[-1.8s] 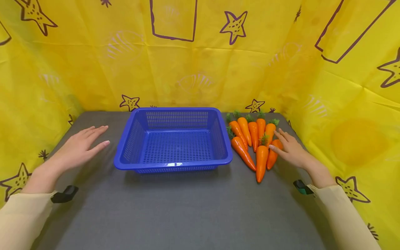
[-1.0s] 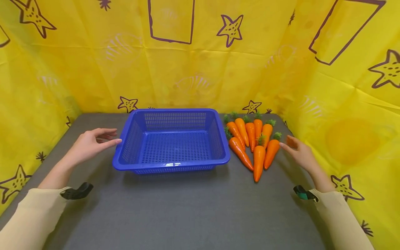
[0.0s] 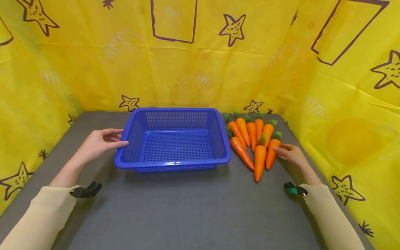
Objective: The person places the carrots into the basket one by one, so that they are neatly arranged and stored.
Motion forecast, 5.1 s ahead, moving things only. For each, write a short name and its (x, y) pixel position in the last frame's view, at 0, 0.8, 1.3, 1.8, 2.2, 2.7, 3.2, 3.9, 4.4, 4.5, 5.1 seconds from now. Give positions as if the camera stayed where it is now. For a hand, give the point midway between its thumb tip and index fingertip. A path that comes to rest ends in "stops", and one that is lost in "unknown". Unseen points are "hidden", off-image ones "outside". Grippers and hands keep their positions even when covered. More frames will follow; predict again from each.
orange toy carrot: (272, 153) (272, 153) (276, 150) (277, 139) (268, 134) (249, 126) (229, 121) (202, 122) (184, 124) (180, 125) (163, 131)
right hand: (277, 146) (275, 146) (279, 142) (280, 131) (269, 123) (250, 116) (229, 111) (201, 113) (181, 116) (176, 117) (159, 123)

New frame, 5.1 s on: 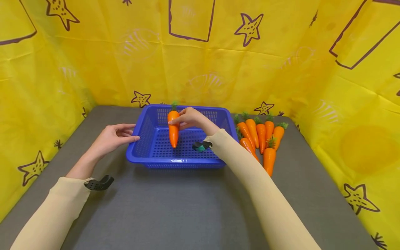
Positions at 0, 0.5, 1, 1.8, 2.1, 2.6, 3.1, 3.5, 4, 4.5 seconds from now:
orange toy carrot: (174, 128) (161, 134) (153, 139) (154, 142) stops
right hand: (170, 120) (156, 129) (149, 135) (150, 139) (151, 142) (153, 140) (154, 139) (156, 131) (161, 123) (182, 115)

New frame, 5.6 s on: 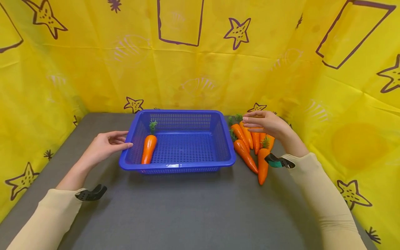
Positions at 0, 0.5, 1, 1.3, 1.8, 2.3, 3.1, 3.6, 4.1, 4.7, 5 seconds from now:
orange toy carrot: (263, 165) (263, 165) (263, 165) (263, 165) (263, 165) (263, 163) (264, 162) (266, 155) (263, 149) (253, 141) (247, 136)
right hand: (243, 118) (263, 128) (273, 141) (273, 148) (268, 157) (265, 156) (265, 156) (268, 148) (267, 140) (254, 129) (246, 125)

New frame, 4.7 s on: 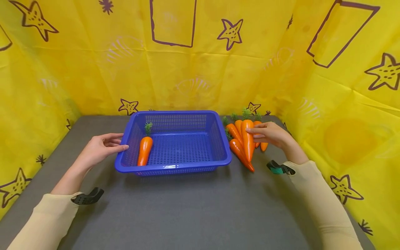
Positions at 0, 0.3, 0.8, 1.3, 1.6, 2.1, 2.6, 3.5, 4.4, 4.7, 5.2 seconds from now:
orange toy carrot: (248, 140) (242, 135) (229, 130) (213, 127) (202, 129) (184, 135) (169, 139) (156, 150) stops
right hand: (249, 129) (241, 125) (228, 121) (211, 118) (199, 120) (181, 127) (165, 132) (158, 145) (162, 138) (170, 130) (189, 116)

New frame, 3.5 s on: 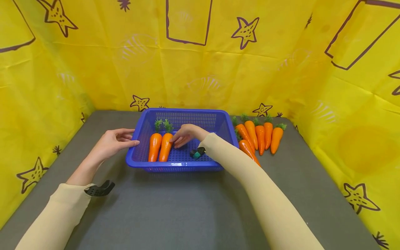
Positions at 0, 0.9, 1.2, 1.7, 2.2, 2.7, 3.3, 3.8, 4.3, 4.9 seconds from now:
right hand: (167, 142) (172, 136) (180, 128) (200, 115) (222, 109) (236, 117) (249, 129) (251, 140) (251, 151) (249, 154)

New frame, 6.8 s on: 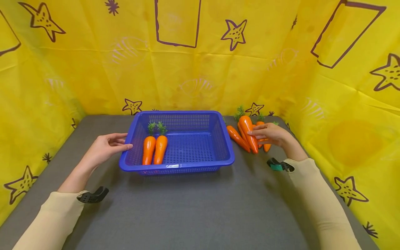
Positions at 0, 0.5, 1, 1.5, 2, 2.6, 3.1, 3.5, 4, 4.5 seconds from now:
orange toy carrot: (249, 133) (239, 128) (225, 125) (212, 124) (199, 131) (187, 138) (178, 141) (175, 143) (172, 148) (172, 149)
right hand: (249, 131) (239, 126) (225, 124) (210, 125) (196, 132) (184, 140) (175, 142) (172, 146) (172, 150) (172, 149)

